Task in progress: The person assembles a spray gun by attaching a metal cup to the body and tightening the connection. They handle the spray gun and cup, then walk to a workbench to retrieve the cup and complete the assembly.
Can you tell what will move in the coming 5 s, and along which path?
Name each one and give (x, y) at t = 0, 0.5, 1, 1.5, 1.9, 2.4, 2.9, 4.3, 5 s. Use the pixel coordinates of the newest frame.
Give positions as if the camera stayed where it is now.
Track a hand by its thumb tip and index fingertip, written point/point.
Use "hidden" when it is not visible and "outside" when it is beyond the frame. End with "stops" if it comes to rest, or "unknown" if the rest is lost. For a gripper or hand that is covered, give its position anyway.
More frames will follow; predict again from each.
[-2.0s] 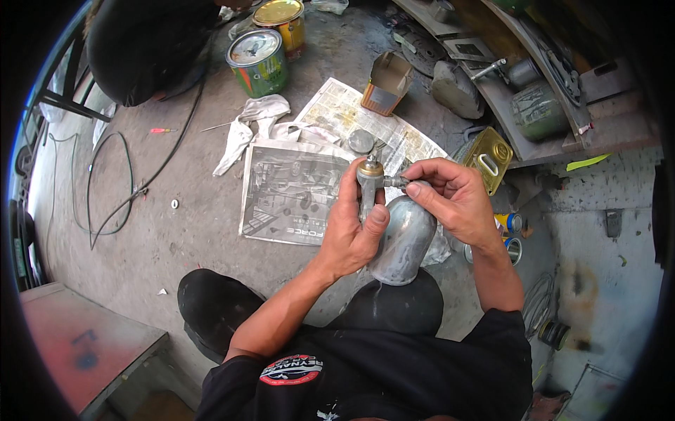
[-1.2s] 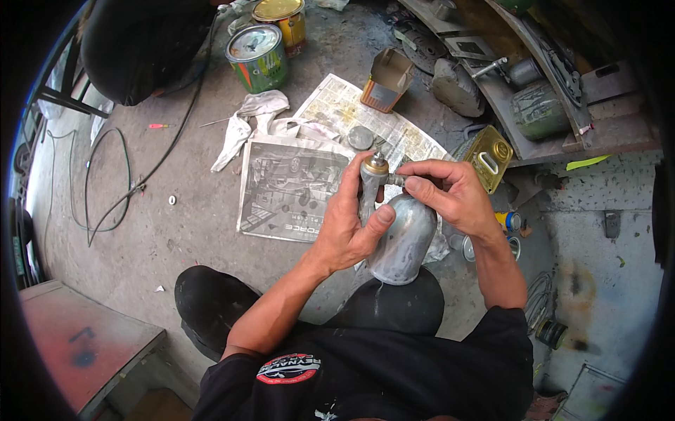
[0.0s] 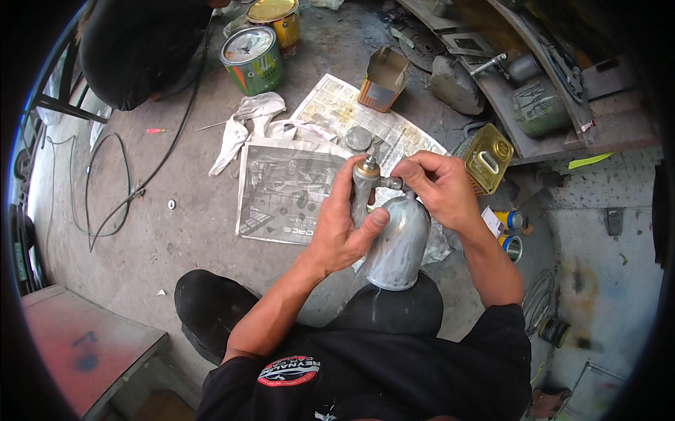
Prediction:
left hand: (391, 213)/(359, 154) (391, 213)/(361, 155) (390, 214)/(358, 158) (401, 226)/(370, 167) (392, 212)/(363, 171) (386, 213)/(357, 172) (390, 210)/(362, 173) (397, 221)/(368, 172) (392, 220)/(363, 173)
right hand: (395, 172)/(391, 173) (391, 179)/(393, 178) (391, 191)/(392, 176) (387, 173)/(379, 186) (395, 197)/(394, 187) (383, 189)/(386, 190) (382, 188)/(389, 197) (383, 186)/(385, 198) (379, 177)/(371, 195)

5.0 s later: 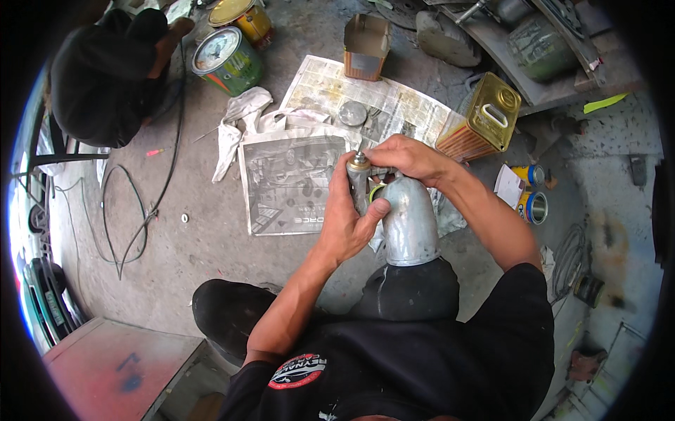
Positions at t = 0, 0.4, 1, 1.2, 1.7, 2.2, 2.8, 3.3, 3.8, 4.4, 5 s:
metal spray gun body: (359, 178) (330, 162) (338, 205) (325, 203) (326, 221) (322, 217) (323, 208) (329, 176) (318, 216) (352, 195) (337, 195)
silver metal paint cup: (409, 221) (385, 203) (327, 140) (319, 137) (313, 154) (310, 156) (309, 137) (298, 108) (267, 166) (405, 162) (407, 204)
left hand: (388, 200)/(350, 153) (335, 166)/(338, 154) (315, 172)/(341, 181) (306, 172)/(332, 174) (312, 197)/(337, 190) (317, 215)/(336, 197) (328, 207)/(310, 174) (295, 175)/(269, 155) (305, 181)/(252, 142) (283, 172)/(292, 161) (319, 194)/(328, 180)
right hand: (368, 154)/(365, 175) (377, 148)/(362, 153) (359, 168)/(352, 168) (360, 168)/(350, 168) (340, 185)/(349, 187) (336, 189)/(344, 197) (326, 183)/(325, 178) (342, 203)/(327, 166) (331, 227)/(325, 177) (357, 216)/(351, 196) (362, 203)/(359, 188)

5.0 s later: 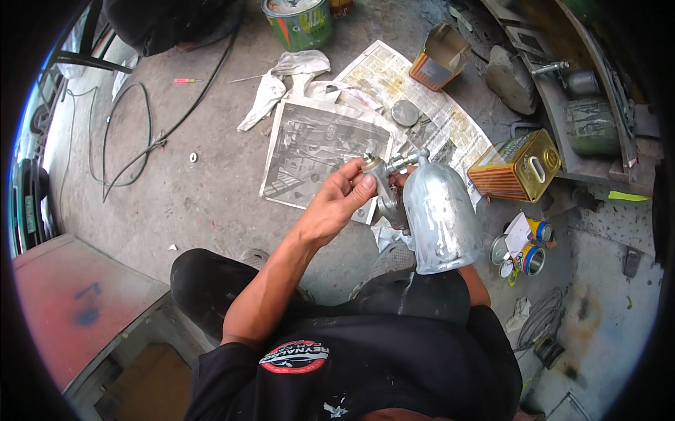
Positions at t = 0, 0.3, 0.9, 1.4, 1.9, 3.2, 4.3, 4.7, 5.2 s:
metal spray gun body: (382, 185) (387, 188) (361, 165) (342, 157) (353, 167) (332, 199) (347, 154) (353, 155) (377, 174)
silver metal paint cup: (440, 217) (446, 227) (407, 213) (366, 207) (417, 132) (397, 162) (385, 187) (389, 198) (416, 220)
left hand: (376, 180)/(383, 168) (382, 184)/(385, 164) (367, 168)/(377, 164) (324, 140)/(346, 170) (351, 176)/(359, 165) (337, 172)/(343, 181) (361, 152)/(362, 148) (378, 170)/(345, 139) (391, 187)/(381, 157)
right hand: (401, 201)/(397, 185) (396, 195)/(400, 166) (366, 206)/(376, 159) (375, 231)/(373, 237) (412, 139)/(453, 94) (382, 173)/(403, 134) (376, 181)/(395, 148) (398, 168)/(383, 167) (459, 160)/(419, 183)

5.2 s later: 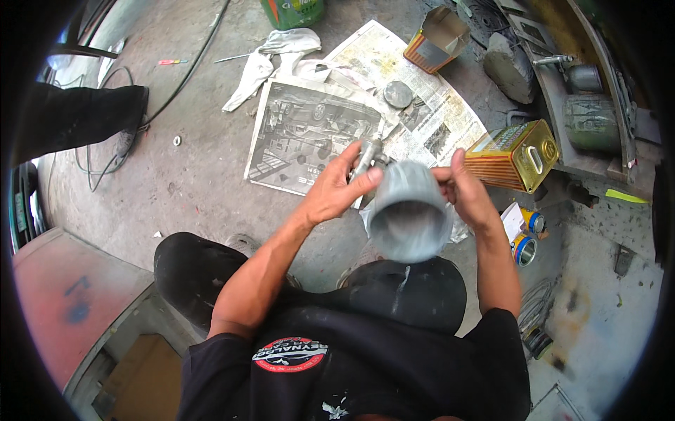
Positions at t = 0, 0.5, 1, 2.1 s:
metal spray gun body: (367, 160) (362, 171) (362, 173) (396, 241)
silver metal paint cup: (408, 210) (394, 249) (357, 254) (357, 319)
left hand: (382, 175)/(372, 142) (381, 223)/(368, 140) (365, 193)/(370, 165) (367, 324)/(423, 214)
right hand: (456, 148)/(412, 171) (390, 182)/(386, 174) (378, 188)/(387, 191) (416, 271)/(384, 251)

